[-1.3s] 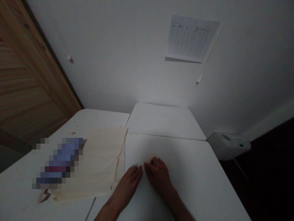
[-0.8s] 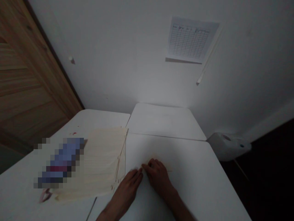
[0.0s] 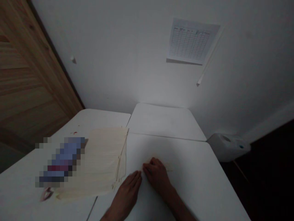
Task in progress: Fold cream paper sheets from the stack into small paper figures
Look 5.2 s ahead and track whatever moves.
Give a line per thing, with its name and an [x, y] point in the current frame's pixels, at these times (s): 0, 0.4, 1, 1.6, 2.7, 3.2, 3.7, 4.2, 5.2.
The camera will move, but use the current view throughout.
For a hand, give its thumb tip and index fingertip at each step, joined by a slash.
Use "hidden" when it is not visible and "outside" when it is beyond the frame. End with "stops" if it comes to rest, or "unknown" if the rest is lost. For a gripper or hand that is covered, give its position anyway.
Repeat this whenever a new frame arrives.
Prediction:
small folded cream paper: [152, 163] [152, 163] [152, 163] [152, 163] [154, 165] [156, 167] [157, 169] stops
left hand: [132, 187]/[143, 178] [135, 184]/[142, 175] [135, 184]/[146, 171] [131, 191]/[140, 178] [132, 183]/[137, 174] [149, 160]/[153, 159] [156, 167]/[158, 167] [156, 169]/[157, 165] [154, 167]/[157, 166]
right hand: [146, 168]/[144, 169] [145, 168]/[144, 169] [145, 168]/[143, 167] [145, 169]/[143, 166] [170, 165]/[168, 162] [168, 168]/[168, 161] [165, 170]/[165, 163] [165, 170]/[163, 159] [165, 168]/[164, 158]

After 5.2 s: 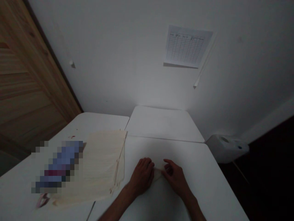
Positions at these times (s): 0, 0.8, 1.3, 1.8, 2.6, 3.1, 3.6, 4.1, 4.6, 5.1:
left hand: [152, 170]/[155, 169] [154, 176]/[158, 174] [155, 175]/[159, 171] [155, 176]/[159, 173] [155, 178]/[158, 180] [155, 178]/[158, 178] [155, 177]/[159, 178] [156, 179]/[161, 179] [154, 177]/[159, 178] [152, 174]/[159, 170]
right hand: [164, 171]/[163, 161] [165, 172]/[164, 174] [166, 175]/[162, 176] [166, 176]/[161, 177] [167, 180]/[163, 180] [166, 178]/[159, 172] [170, 181]/[164, 175] [171, 181]/[166, 176] [168, 181]/[161, 174] [171, 180]/[165, 176]

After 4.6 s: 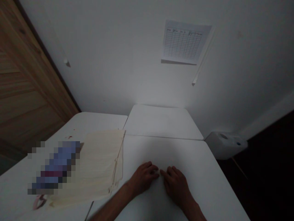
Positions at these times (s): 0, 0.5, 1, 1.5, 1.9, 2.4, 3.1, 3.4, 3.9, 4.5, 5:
small folded cream paper: [156, 174] [156, 174] [147, 173] [147, 173] [147, 173] [148, 172] [148, 168] [150, 168] [151, 165] [150, 167] [150, 169]
left hand: [153, 176]/[159, 177] [151, 173]/[158, 169] [140, 188]/[140, 183] [134, 189]/[140, 184] [129, 190]/[139, 183] [133, 184]/[137, 177] [141, 164]/[143, 160] [143, 168]/[148, 165] [146, 169]/[150, 167] [137, 172]/[142, 167] [137, 173]/[146, 169]
right hand: [167, 179]/[161, 172] [170, 178]/[165, 174] [164, 176]/[160, 174] [162, 179]/[158, 176] [161, 178]/[158, 174] [163, 174]/[158, 172] [154, 172]/[154, 164] [153, 172]/[155, 162] [159, 165]/[157, 159] [163, 168]/[158, 166] [163, 170]/[158, 168]

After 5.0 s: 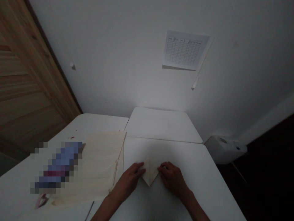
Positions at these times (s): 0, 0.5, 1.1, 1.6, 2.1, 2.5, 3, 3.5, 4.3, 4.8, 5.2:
small folded cream paper: [150, 171] [149, 174] [147, 176] [148, 177] [148, 179] [148, 181] [148, 179] [148, 175] [148, 178] [147, 179] [147, 176]
left hand: [136, 174]/[146, 170] [140, 172]/[146, 169] [139, 166]/[142, 165] [144, 170]/[145, 171] [144, 171]/[146, 173] [143, 171]/[145, 174] [142, 168]/[143, 173] [144, 163]/[144, 163] [146, 165]/[146, 169] [145, 163]/[145, 170] [141, 163]/[141, 161]
right hand: [162, 172]/[157, 170] [153, 159]/[152, 155] [149, 161]/[149, 158] [149, 161]/[149, 162] [151, 158]/[151, 166] [151, 162]/[150, 165] [152, 160]/[151, 164] [155, 161]/[154, 158] [153, 165]/[152, 169] [152, 165]/[152, 170] [152, 164]/[152, 166]

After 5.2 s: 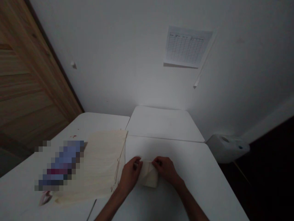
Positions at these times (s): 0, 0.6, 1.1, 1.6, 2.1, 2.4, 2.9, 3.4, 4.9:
small folded cream paper: [148, 174] [150, 167] [153, 173] [153, 173] [152, 173] [151, 170] [151, 170] [152, 171] [150, 173]
left hand: [142, 162]/[142, 160] [144, 170]/[143, 169] [147, 173]/[146, 172] [146, 169]/[146, 172] [146, 169]/[147, 170] [145, 164]/[146, 168] [145, 163]/[146, 163] [146, 163]/[147, 164] [144, 166]/[144, 163]
right hand: [154, 163]/[153, 165] [158, 159]/[158, 163] [157, 158]/[155, 162] [157, 158]/[155, 162] [155, 159]/[154, 162] [155, 157]/[153, 160] [155, 157]/[153, 159] [155, 156]/[154, 158] [154, 163]/[156, 161]

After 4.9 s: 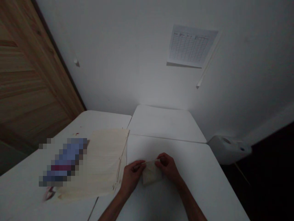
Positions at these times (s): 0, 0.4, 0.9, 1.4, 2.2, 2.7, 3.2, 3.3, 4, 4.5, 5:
left hand: [146, 165]/[146, 162] [147, 167]/[147, 164] [147, 165]/[146, 164] [146, 166]/[146, 163] [145, 165]/[144, 164] [145, 166]/[144, 166] [144, 161]/[146, 164] [144, 161]/[146, 164] [144, 165]/[149, 166] [147, 175]/[152, 165] [146, 174]/[152, 166]
right hand: [156, 162]/[157, 160] [157, 169]/[160, 170] [157, 164]/[160, 164] [159, 163]/[160, 161] [159, 163]/[159, 164] [159, 164]/[158, 165] [158, 160]/[158, 161] [159, 160]/[158, 160] [158, 172]/[157, 161] [159, 180]/[158, 161] [158, 178]/[153, 172]

